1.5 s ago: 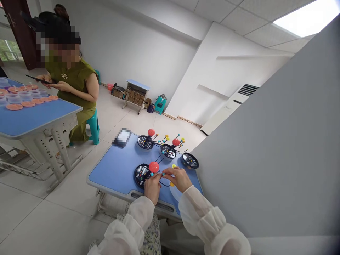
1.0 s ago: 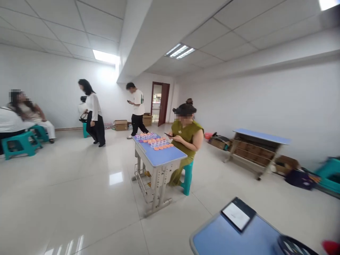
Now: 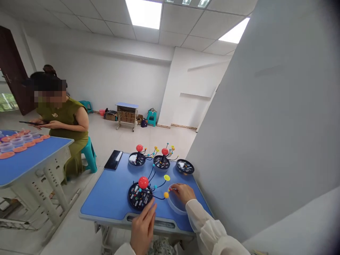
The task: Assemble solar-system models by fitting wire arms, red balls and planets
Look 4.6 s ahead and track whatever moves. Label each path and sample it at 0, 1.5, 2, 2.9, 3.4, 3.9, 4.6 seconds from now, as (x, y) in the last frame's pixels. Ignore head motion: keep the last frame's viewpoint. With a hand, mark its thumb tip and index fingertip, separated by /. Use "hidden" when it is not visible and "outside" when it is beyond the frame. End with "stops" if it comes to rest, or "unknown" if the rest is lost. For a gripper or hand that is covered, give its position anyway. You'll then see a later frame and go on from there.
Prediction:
left hand: (152, 213)/(157, 201) (157, 174)/(160, 177) (157, 174)/(159, 177) (157, 174)/(159, 178) (145, 166)/(147, 167) (124, 188)/(125, 184) (134, 184)/(132, 182)
right hand: (173, 187)/(170, 188) (158, 170)/(157, 169) (156, 170)/(155, 171) (160, 169)/(160, 167) (171, 187)/(166, 187) (171, 181)/(167, 182) (175, 191)/(172, 187)

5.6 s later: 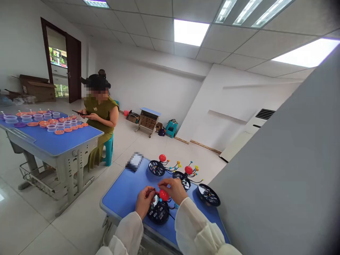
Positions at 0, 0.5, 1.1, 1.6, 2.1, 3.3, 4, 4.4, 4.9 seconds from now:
small red planet ball: (159, 186) (156, 189) (155, 191) hidden hidden (152, 184) stops
left hand: (156, 189)/(156, 190) (156, 189)/(158, 190) (157, 190)/(159, 194) (156, 191)/(157, 195) (156, 190)/(157, 195) (152, 185)/(153, 185) (153, 205)/(152, 203) (163, 198)/(163, 198) (164, 196)/(164, 196)
right hand: (159, 184)/(158, 186) (158, 186)/(156, 188) (157, 187)/(157, 192) (156, 188)/(156, 193) (157, 188)/(155, 192) (189, 184)/(185, 185) (185, 207)/(182, 209) (186, 204)/(185, 208) (190, 201)/(188, 200)

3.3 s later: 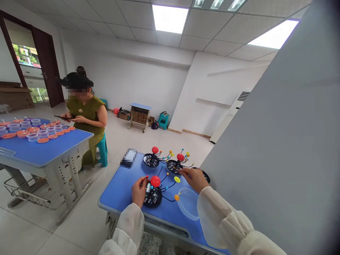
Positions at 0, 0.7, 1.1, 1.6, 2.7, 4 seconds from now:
left hand: (147, 177)/(149, 177) (150, 195)/(149, 193) (160, 187)/(159, 187) stops
right hand: (181, 170)/(178, 171) (181, 191)/(178, 193) (181, 188)/(180, 192) (183, 185)/(182, 185) (164, 183)/(160, 183) (162, 183)/(160, 186)

